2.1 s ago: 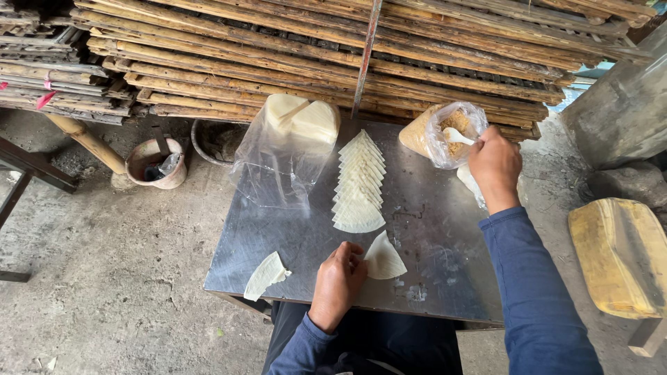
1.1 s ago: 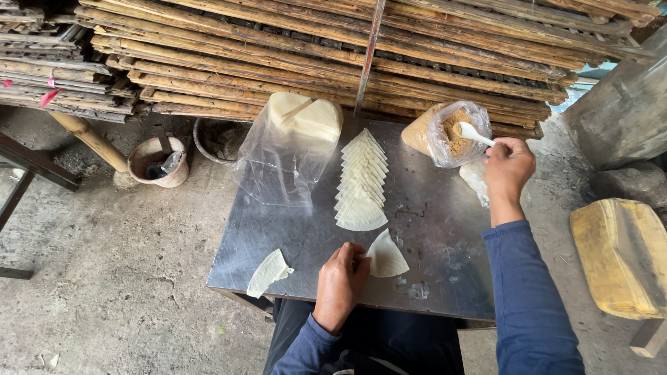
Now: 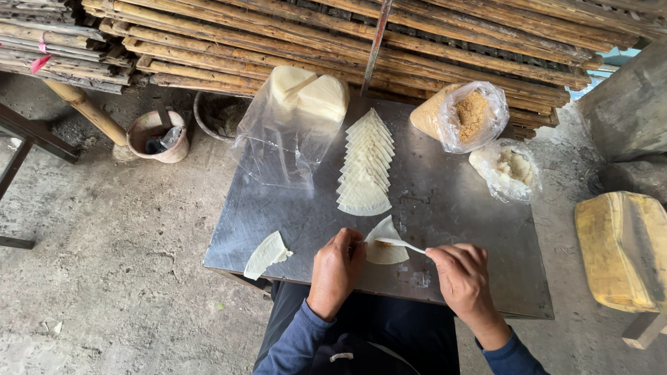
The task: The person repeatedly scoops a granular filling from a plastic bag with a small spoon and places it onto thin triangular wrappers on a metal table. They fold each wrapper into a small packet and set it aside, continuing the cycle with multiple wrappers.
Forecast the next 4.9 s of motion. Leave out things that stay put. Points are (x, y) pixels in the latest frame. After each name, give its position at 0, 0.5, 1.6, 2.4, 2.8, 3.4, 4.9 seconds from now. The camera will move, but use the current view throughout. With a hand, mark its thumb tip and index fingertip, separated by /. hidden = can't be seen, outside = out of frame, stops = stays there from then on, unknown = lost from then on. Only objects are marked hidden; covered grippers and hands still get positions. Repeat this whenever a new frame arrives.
small white plastic spoon: (398, 243) (399, 247) (468, 122) stops
thin triangular wrapper: (387, 245) (385, 244) (391, 243) (386, 235) (385, 233) (385, 230) (394, 232)
left hand: (363, 244)/(357, 237) (363, 243)/(357, 237) (371, 246)/(370, 237) (380, 252)/(379, 239) (381, 253)/(381, 244) (376, 256)/(381, 242) (386, 234)/(384, 229)
right hand: (434, 257)/(430, 248) (433, 264)/(428, 256) (418, 251)/(417, 241) (401, 252)/(397, 243) (394, 260)/(391, 250) (394, 257)/(391, 244) (398, 250)/(394, 241)

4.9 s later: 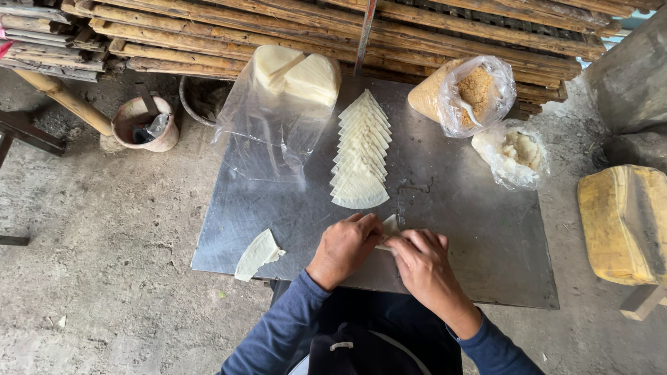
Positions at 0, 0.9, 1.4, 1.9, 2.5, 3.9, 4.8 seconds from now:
thin triangular wrapper: (388, 233) (388, 228) (387, 225) (388, 224) (388, 222) (384, 216) hidden
left hand: (379, 236)/(377, 231) (380, 235)/(379, 230) (384, 232)/(377, 226) (381, 228)/(376, 221) (380, 223)/(377, 216) (358, 210)/(358, 197) (340, 204)/(333, 203)
right hand: (392, 253)/(388, 243) (388, 244)/(390, 237) (388, 239)/(390, 231) (388, 237)/(390, 230) (394, 230)/(393, 222) (389, 223)/(391, 213) (372, 302)/(378, 297)

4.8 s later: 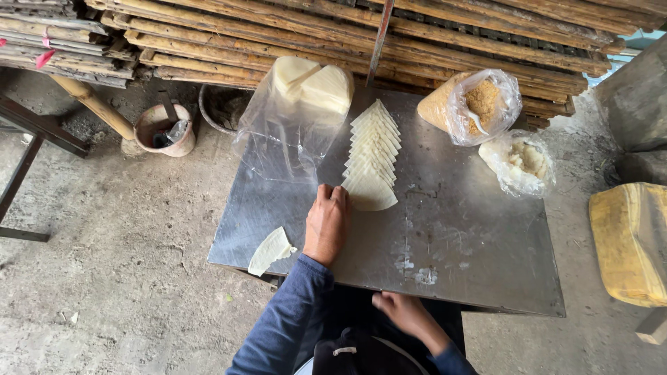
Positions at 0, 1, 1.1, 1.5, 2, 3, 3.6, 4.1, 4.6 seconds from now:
small white plastic spoon: (475, 119) (475, 119) (475, 119) (475, 119) (475, 119) (475, 119) (475, 115) (488, 113) (477, 115)
thin triangular wrapper: (370, 194) (362, 184) (361, 185) (359, 185) (439, 176) (393, 229) stops
left hand: (349, 199)/(343, 198) (334, 186)/(334, 175) (334, 186)/(334, 176) (338, 189)/(336, 178) (342, 189)/(340, 183) (367, 230)/(363, 222) stops
right hand: (376, 300)/(382, 296) (363, 207)/(361, 198) (360, 212)/(360, 201) (370, 187)/(370, 186) (447, 161)/(445, 164) (471, 180)/(483, 163) (488, 124)/(488, 121) (511, 123)/(509, 123) (492, 123)/(491, 122)

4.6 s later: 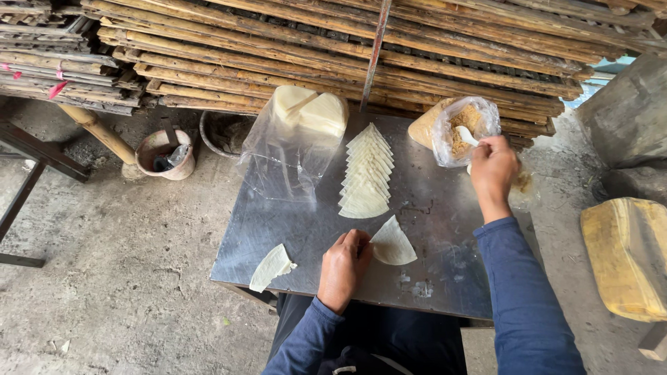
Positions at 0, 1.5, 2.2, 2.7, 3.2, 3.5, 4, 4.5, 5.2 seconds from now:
small white plastic spoon: (468, 136) (400, 246) (476, 155) (459, 137) stops
left hand: (369, 246)/(364, 239) (364, 244)/(361, 238) (374, 245)/(371, 236) (380, 246)/(383, 232) (379, 252)/(381, 242) (381, 253)/(383, 244) (381, 252)/(384, 243) (383, 257)/(386, 243) (380, 241)/(385, 234)
right hand: (482, 144)/(481, 143) (431, 265)/(425, 252) (499, 187)/(499, 184) (446, 208)/(446, 197) (412, 257)/(409, 248) (408, 253)/(399, 241) (397, 257)/(392, 246) (397, 250)/(393, 240) (399, 241)/(397, 234)

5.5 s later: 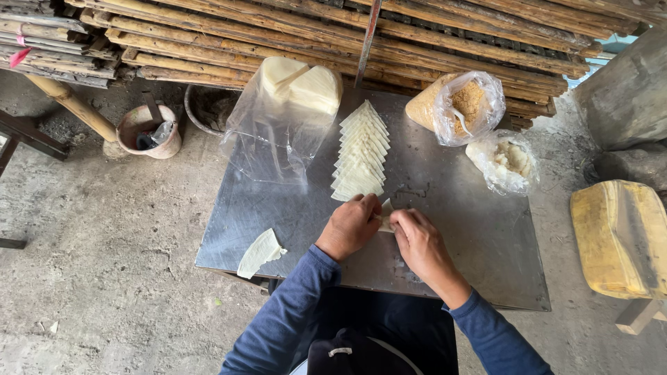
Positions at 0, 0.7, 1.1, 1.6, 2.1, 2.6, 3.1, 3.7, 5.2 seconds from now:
thin triangular wrapper: (387, 217) (386, 211) (388, 209) (387, 207) (387, 205) (390, 207) (390, 219) (377, 229) hidden
left hand: (377, 217)/(375, 211) (380, 220)/(380, 218) (381, 216)/(379, 212) (382, 212)/(378, 207) (382, 212)/(378, 205) (381, 210)/(381, 200) (378, 227)/(381, 215) (364, 210)/(365, 197) (340, 193)/(335, 192)
right hand: (395, 224)/(394, 218) (387, 230)/(392, 219) (388, 224)/(391, 216) (391, 219)/(391, 211) (392, 216)/(391, 207) (395, 214)/(393, 204) (392, 237)/(390, 218) (364, 273)/(385, 224) (377, 274)/(377, 267)

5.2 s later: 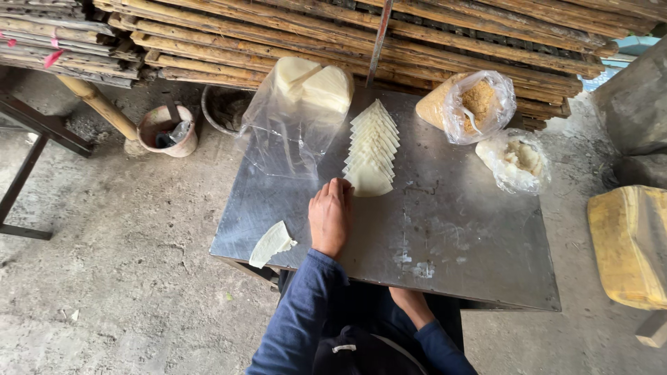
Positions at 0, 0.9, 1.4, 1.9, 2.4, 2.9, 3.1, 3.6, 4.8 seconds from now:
small white plastic spoon: (470, 118) (470, 118) (470, 118) (470, 118) (469, 118) (483, 111) (481, 105) (480, 115) (434, 197)
thin triangular wrapper: (370, 181) (374, 172) (419, 186) (389, 221) (390, 228) stops
left hand: (350, 188)/(344, 187) (356, 181)/(351, 177) (364, 198)/(361, 196) (371, 226)/(364, 216) (371, 228)/(363, 222) (372, 227)/(365, 223) (370, 228)/(365, 223) (370, 228)/(364, 223) (365, 227)/(360, 220)
right hand: (384, 271)/(384, 264) (384, 168)/(387, 165) (419, 198)/(420, 193) (375, 248)/(376, 234) (468, 139)/(472, 127) (495, 123)/(495, 118) (488, 118)/(489, 115) (494, 123)/(494, 120) (466, 218)/(463, 209)

